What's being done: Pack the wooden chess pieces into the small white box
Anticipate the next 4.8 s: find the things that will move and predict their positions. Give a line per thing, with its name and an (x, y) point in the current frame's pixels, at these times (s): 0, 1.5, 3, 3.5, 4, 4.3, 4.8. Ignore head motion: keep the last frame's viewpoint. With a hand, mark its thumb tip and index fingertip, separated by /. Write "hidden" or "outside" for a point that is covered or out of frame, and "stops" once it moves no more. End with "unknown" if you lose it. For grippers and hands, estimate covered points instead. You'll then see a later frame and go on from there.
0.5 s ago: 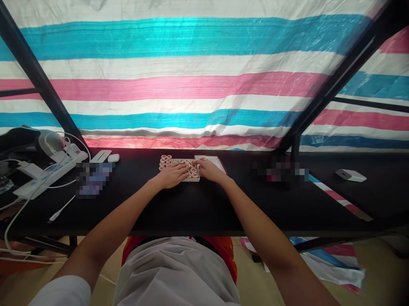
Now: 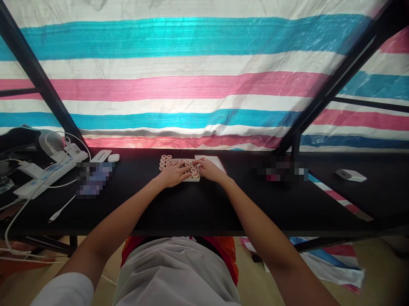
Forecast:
round wooden chess piece: hidden hidden hidden (187, 172) (170, 166) (165, 170) (167, 173)
left hand: (190, 174)/(191, 167) (161, 158)/(160, 158) (187, 176)/(187, 176) (188, 178)/(188, 177) (173, 171)/(173, 170) (166, 177)/(164, 175) (159, 170)/(156, 169)

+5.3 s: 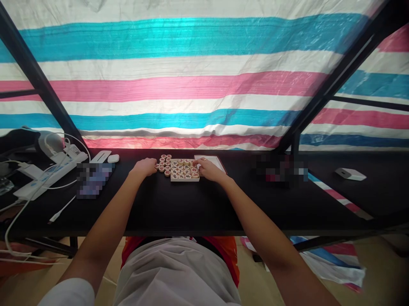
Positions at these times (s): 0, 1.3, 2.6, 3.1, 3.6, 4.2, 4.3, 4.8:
left hand: (156, 170)/(155, 167) (170, 181)/(168, 158) (168, 175)/(165, 159) (165, 175)/(164, 159) (174, 164)/(176, 161) (156, 166)/(165, 154) (157, 166)/(165, 155) (176, 164)/(179, 161)

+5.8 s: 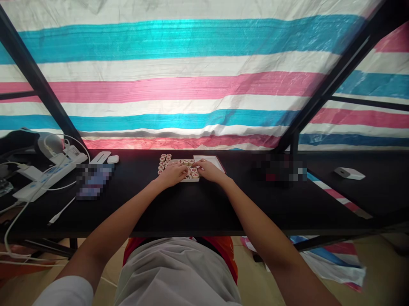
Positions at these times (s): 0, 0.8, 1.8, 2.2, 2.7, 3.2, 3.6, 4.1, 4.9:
round wooden chess piece: (186, 169) (161, 170) (161, 171) (161, 169) hidden hidden hidden hidden hidden
round wooden chess piece: hidden hidden hidden hidden hidden (186, 171) (168, 169) (167, 171) (165, 173)
left hand: (187, 173)/(187, 174) (163, 179)/(160, 177) (164, 175)/(158, 174) (163, 175)/(164, 167) (185, 175)/(188, 171) (187, 175)/(185, 174) (170, 175)/(166, 175) (167, 176)/(167, 176) (163, 176)/(159, 175)
right hand: (199, 169)/(192, 167) (199, 169)/(192, 167) (199, 169)/(194, 169) (199, 167)/(195, 170) (193, 170)/(190, 172) (193, 170)/(190, 170) (193, 170)/(191, 170) (191, 173)/(190, 169) (191, 173)/(191, 170)

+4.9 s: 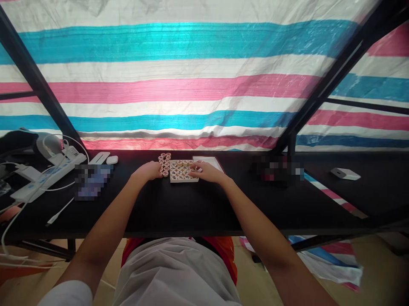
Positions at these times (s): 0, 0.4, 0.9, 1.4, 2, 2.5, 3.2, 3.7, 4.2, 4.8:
round wooden chess piece: hidden hidden (178, 170) (164, 179) (165, 176) stops
round wooden chess piece: hidden hidden hidden hidden hidden hidden (178, 167) (160, 170) (160, 178) hidden
left hand: (162, 177)/(159, 176) (164, 177)/(158, 178) (184, 173)/(182, 174) (166, 181)/(161, 178) (168, 177)/(162, 180) (168, 176)/(162, 179) (186, 170)/(183, 169) (167, 175)/(164, 175) (162, 180)/(158, 177) (185, 174)/(186, 166)
right hand: (191, 174)/(190, 171) (192, 170)/(190, 165) (182, 178)/(183, 172) (192, 168)/(189, 164) (192, 168)/(187, 163) (190, 167)/(189, 164) (184, 173)/(180, 165) (188, 170)/(185, 170) stops

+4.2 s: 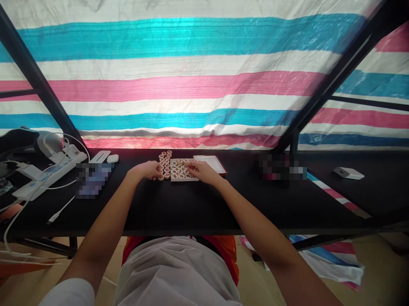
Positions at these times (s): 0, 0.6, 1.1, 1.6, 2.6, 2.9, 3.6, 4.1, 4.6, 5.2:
round wooden chess piece: hidden hidden hidden hidden hidden (153, 167) (156, 171) (156, 173) (155, 177) (155, 177)
left hand: (163, 178)/(158, 176) (186, 173)/(187, 165) (186, 170)/(185, 165) (185, 170)/(185, 166) (168, 166)/(170, 164) (154, 177)/(153, 172) (163, 180)/(158, 173) (162, 179)/(157, 173) (165, 168)/(159, 166) (179, 171)/(179, 168)
right hand: (188, 169)/(186, 170) (190, 169)/(186, 168) (190, 169)/(186, 170) (190, 170)/(187, 171) (190, 170)/(187, 169) (190, 169)/(187, 169) (190, 170)/(187, 169) (190, 170)/(187, 169) (178, 173)/(176, 166) (188, 169)/(182, 166)

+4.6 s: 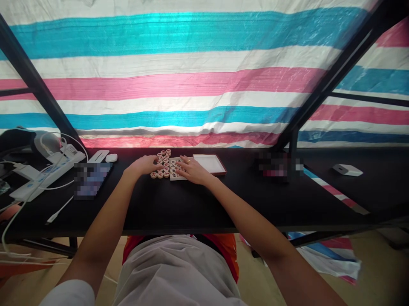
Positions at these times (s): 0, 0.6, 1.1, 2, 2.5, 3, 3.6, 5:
round wooden chess piece: hidden hidden (182, 168) (153, 169) stops
round wooden chess piece: (168, 151) (168, 151) (168, 151) (168, 151) (168, 151) (168, 151) (165, 150) (152, 160)
left hand: (164, 168)/(157, 165) (177, 170)/(177, 166) (185, 174)/(183, 172) (155, 172)/(153, 169) (158, 169)/(152, 173) (166, 152)/(168, 150) (165, 151)/(164, 153) (151, 162)/(156, 155)
right hand: (176, 172)/(174, 165) (186, 168)/(180, 165) (188, 168)/(182, 162) (188, 167)/(183, 166) stops

